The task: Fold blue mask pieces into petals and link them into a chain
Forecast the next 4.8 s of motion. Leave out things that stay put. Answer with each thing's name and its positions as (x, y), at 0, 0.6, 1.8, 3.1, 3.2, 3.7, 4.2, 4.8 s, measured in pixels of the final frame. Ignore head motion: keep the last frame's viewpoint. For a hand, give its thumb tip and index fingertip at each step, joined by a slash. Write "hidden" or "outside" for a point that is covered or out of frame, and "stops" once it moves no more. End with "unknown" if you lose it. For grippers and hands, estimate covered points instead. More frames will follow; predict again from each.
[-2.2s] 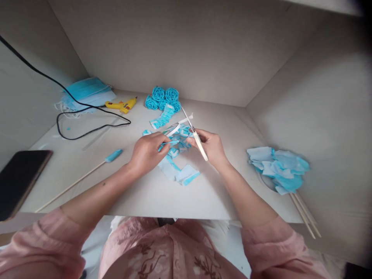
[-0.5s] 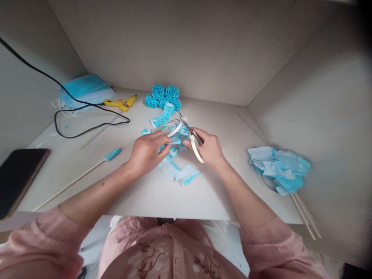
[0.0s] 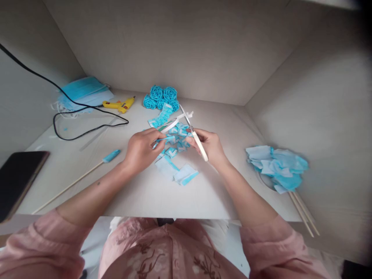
white-handled scissors: (194, 134) (203, 127) (194, 135) (198, 133) (198, 132) (214, 162) (219, 168) (219, 168)
thin white tape roll: (169, 126) (167, 120) (177, 133) (177, 131) (175, 132) (172, 125) (183, 137) (219, 135)
folded blue mask petal: (162, 139) (162, 137) (172, 151) (172, 148) (170, 146) (165, 137) (173, 150) (170, 140)
left hand: (162, 140)/(165, 142) (162, 137)/(165, 140) (171, 148)/(174, 152) (170, 146)/(172, 150) (168, 145)/(170, 149) (169, 141)/(166, 140) (173, 148)/(170, 150) (171, 141)/(166, 141)
right hand: (184, 139)/(184, 135) (193, 133)/(192, 123) (182, 140)/(186, 125) (188, 138)/(186, 131) (191, 133)/(189, 128) (221, 166)/(216, 157) (196, 131)/(188, 143) (211, 154)/(207, 155)

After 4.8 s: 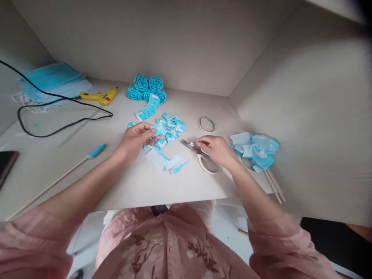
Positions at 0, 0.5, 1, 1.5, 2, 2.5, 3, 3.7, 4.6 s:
folded blue mask petal: (158, 130) (159, 131) (162, 136) stops
left hand: (159, 131)/(154, 132) (160, 131)/(156, 134) (164, 137)/(158, 140) (163, 138)/(160, 140) stops
right hand: (199, 143)/(195, 144) (198, 145)/(194, 146) (182, 137)/(175, 139) (171, 128)/(167, 119) (165, 133)/(164, 122) (166, 133)/(166, 120) (165, 134)/(165, 120) (178, 123)/(172, 114) (170, 130)/(168, 122)

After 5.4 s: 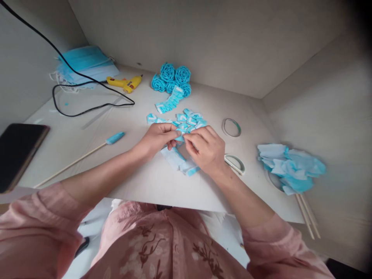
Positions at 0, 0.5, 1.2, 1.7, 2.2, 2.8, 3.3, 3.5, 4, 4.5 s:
folded blue mask petal: (181, 136) (183, 140) (185, 131) (186, 132) (184, 127) (185, 131) stops
right hand: (188, 137)/(184, 141) (191, 136)/(187, 126) (188, 135)/(187, 121) (188, 134)/(187, 120) (224, 117)/(215, 112) (218, 147)/(214, 144) (215, 146)/(212, 144) (221, 143)/(216, 139) (215, 150)/(209, 149) (219, 147)/(214, 147)

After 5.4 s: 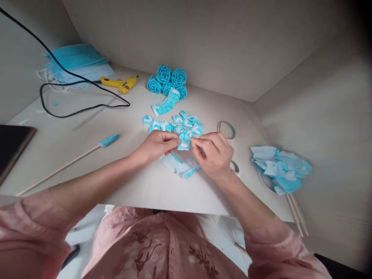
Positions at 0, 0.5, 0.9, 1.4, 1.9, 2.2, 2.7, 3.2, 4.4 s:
left hand: (182, 143)/(177, 150) (183, 142)/(175, 151) (183, 141)/(175, 150) (184, 141)/(176, 150) (185, 144)/(179, 149) (186, 146)/(178, 148) (184, 145)/(179, 148) (183, 145)/(178, 148) (182, 137)/(180, 127)
right hand: (196, 142)/(191, 145) (194, 142)/(191, 147) (192, 142)/(186, 142) (198, 142)/(188, 136) (186, 144)/(185, 127) (185, 145)/(185, 129) (188, 144)/(185, 130) (195, 137)/(189, 127) (197, 137)/(194, 126)

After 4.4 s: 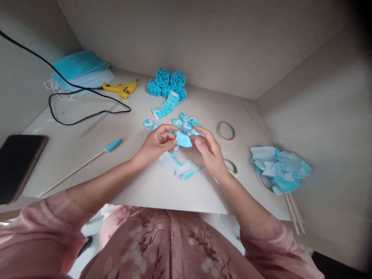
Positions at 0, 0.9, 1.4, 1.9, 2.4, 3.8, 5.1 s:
folded blue mask petal: (184, 140) (187, 141) (212, 130) (213, 133) (205, 140) hidden hidden
white and blue mask square: (171, 163) (171, 163) (171, 163) (171, 163) (171, 163) (177, 145) (172, 130)
left hand: (180, 142)/(178, 132) (181, 139)/(179, 138) (166, 126)/(165, 127) (164, 126)/(165, 126) (164, 124)/(167, 127) (181, 142)/(176, 150) (174, 132)/(175, 140)
right hand: (195, 141)/(192, 130) (194, 144)/(191, 142) (217, 127)/(216, 123) (218, 126)/(212, 126) (217, 127)/(209, 127) (190, 142)/(190, 134) (189, 133)/(183, 112)

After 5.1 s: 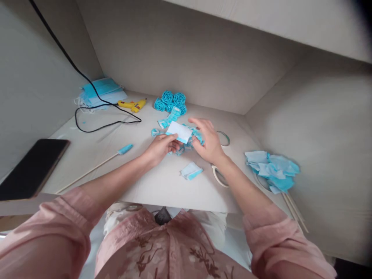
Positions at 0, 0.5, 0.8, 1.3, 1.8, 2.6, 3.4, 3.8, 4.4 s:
white and blue mask square: (179, 133) (187, 146) (188, 151) (186, 149) (184, 149) (186, 148) (187, 156) (182, 157) (182, 157)
left hand: (180, 135)/(180, 142) (184, 147)/(179, 156) (184, 150)/(175, 158) (186, 143)/(183, 142) (183, 143)/(184, 146) (183, 144)/(184, 147) (189, 146)/(185, 150) (186, 146)/(183, 151) (186, 144)/(184, 145)
right hand: (192, 135)/(187, 118) (197, 130)/(190, 126) (190, 134)/(187, 138) (187, 138)/(187, 141) (188, 137)/(188, 141) (187, 137)/(189, 143) (198, 127)/(197, 134) (192, 132)/(193, 134) (185, 140)/(181, 140)

